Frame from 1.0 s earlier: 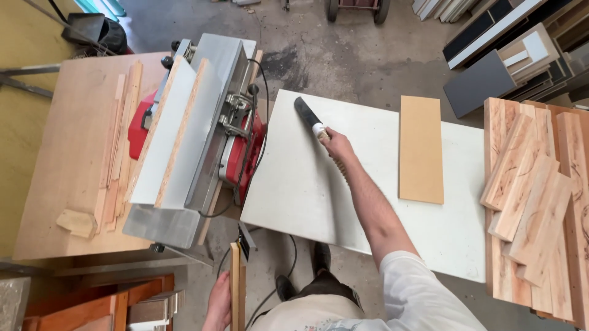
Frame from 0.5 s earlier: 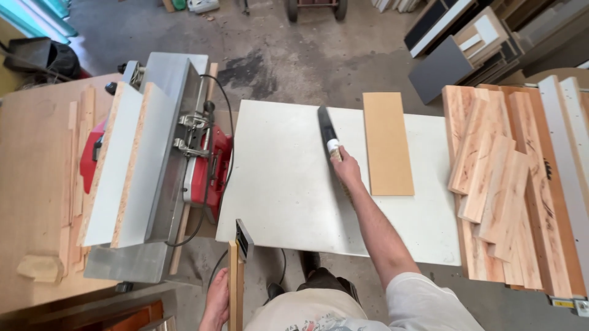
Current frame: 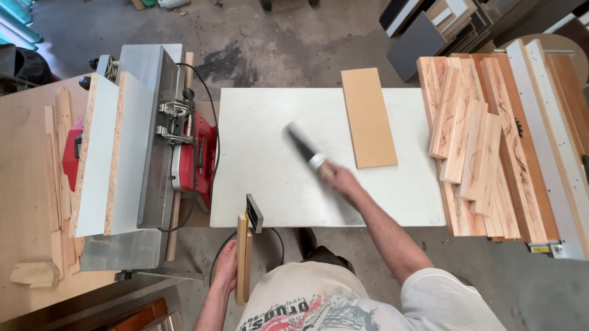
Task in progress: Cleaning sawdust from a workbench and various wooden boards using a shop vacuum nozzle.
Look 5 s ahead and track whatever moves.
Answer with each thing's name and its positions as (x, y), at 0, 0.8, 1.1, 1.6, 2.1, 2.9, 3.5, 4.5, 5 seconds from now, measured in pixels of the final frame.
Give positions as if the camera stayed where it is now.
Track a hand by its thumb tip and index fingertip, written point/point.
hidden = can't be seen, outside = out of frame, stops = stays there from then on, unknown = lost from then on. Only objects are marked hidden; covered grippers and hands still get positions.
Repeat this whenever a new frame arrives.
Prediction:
black vacuum nozzle with ribbed hose: (308, 154) (349, 221) (402, 154) (413, 132) (363, 135) (365, 115) (404, 135) (366, 124) (397, 167)
tan MDF board: (369, 118) (369, 118) (369, 118) (369, 118) (338, 120) (315, 127) (314, 124) (306, 115) (306, 115)
wood strips with try square: (244, 250) (272, 255) (316, 216) (354, 172) (299, 183) (299, 203) (309, 183) (309, 207) (335, 172)
red pencil: hidden hidden hidden hidden hidden hidden hidden (293, 197) (318, 166)
left hand: (241, 242)/(244, 244) (271, 245)/(275, 250) (317, 202)/(319, 209) (346, 164)/(349, 170) (290, 175)/(292, 179) (295, 195)/(298, 199) (301, 177)/(304, 180) (296, 199)/(297, 203) (321, 166)/(319, 170)
right hand: (322, 174)/(324, 161) (366, 253)/(367, 232) (389, 188)/(392, 188) (403, 159)/(398, 163) (359, 170)/(355, 173) (369, 138)/(372, 130) (410, 162)/(415, 153) (378, 147)/(381, 135) (409, 197)/(412, 186)

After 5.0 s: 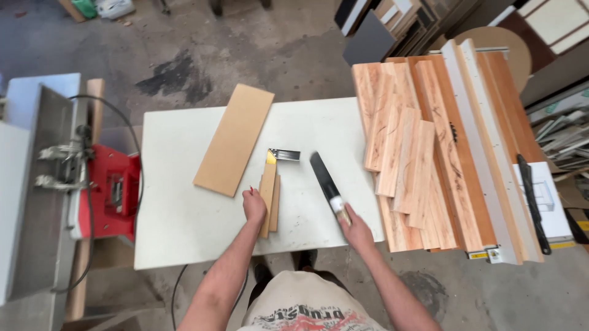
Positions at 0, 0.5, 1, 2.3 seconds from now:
black vacuum nozzle with ribbed hose: (329, 188) (352, 223) (311, 249) outside
wood strips with try square: (271, 195) (308, 149) (308, 149) hidden
red pencil: (251, 190) (290, 146) (270, 168) hidden
left hand: (254, 190)/(255, 194) (291, 146)/(292, 152) (263, 169)/(263, 170) outside
right hand: (340, 219)/(346, 205) (362, 262)/(370, 247) (336, 275)/(334, 256) outside

